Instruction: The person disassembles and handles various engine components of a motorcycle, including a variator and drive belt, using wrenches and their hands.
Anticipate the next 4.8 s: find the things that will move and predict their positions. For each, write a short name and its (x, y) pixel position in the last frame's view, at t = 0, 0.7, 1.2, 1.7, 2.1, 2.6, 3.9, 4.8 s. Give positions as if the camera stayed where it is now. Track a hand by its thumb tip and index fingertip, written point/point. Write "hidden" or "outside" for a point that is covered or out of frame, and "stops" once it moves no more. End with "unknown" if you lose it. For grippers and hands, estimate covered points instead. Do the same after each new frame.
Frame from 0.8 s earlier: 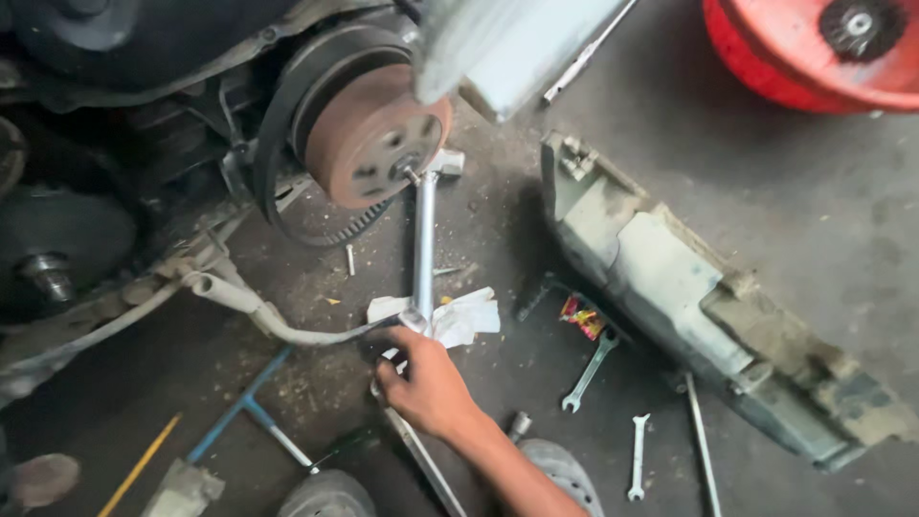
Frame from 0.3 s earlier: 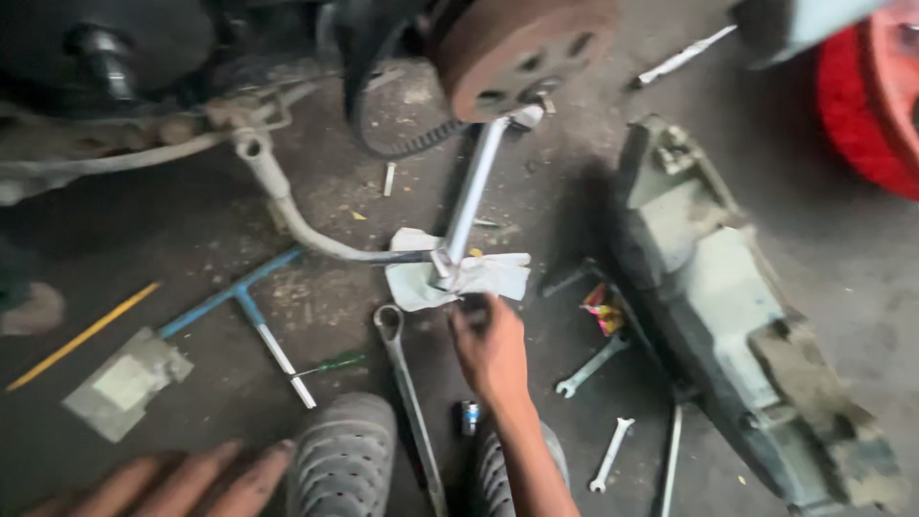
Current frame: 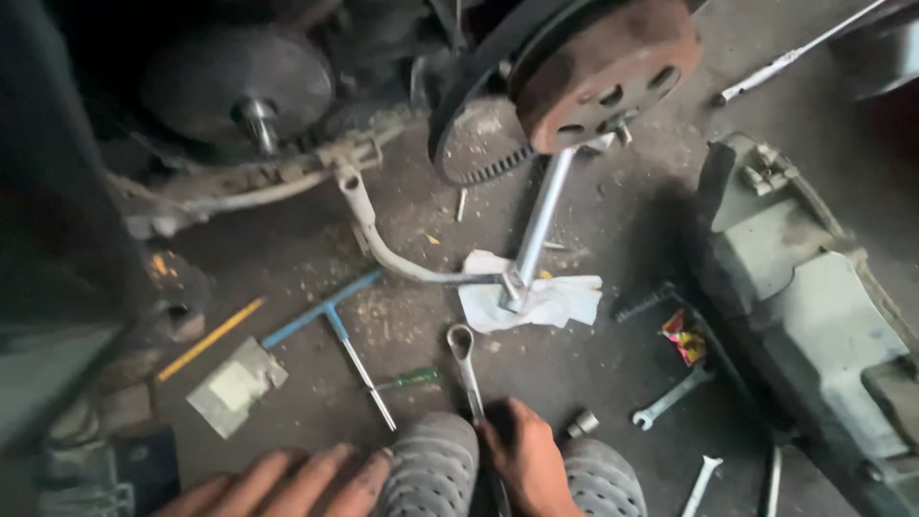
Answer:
left hand: (343, 513)/(368, 462) (406, 487)/(429, 433) (340, 178)/(174, 111) (376, 154)/(319, 61) (378, 209)/(345, 126) (348, 219)/(277, 176) (361, 165)/(266, 118) (480, 241)/(411, 191)
right hand: (483, 418)/(490, 411) (492, 424)/(498, 414) (511, 432)/(515, 414) (511, 427)/(513, 413) (505, 425)/(511, 408) (500, 426)/(504, 407) (496, 428)/(501, 411) (496, 427)/(496, 410)

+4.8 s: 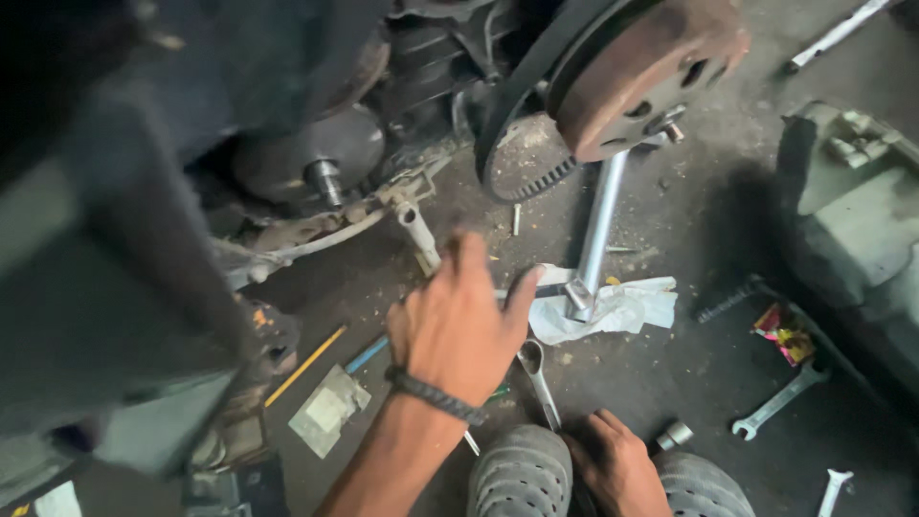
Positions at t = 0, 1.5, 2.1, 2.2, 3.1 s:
dark round variator pulley with metal sleeve: (312, 158) hidden hidden hidden (335, 137)
left hand: (537, 273)/(468, 233) (371, 156)/(421, 127) (363, 214)/(383, 193) (385, 211)/(408, 186) (322, 165)/(375, 158)
right hand: (565, 440)/(564, 424) (583, 427)/(611, 403) (521, 270)/(514, 215) (472, 215)/(457, 176) (453, 224)/(388, 131)

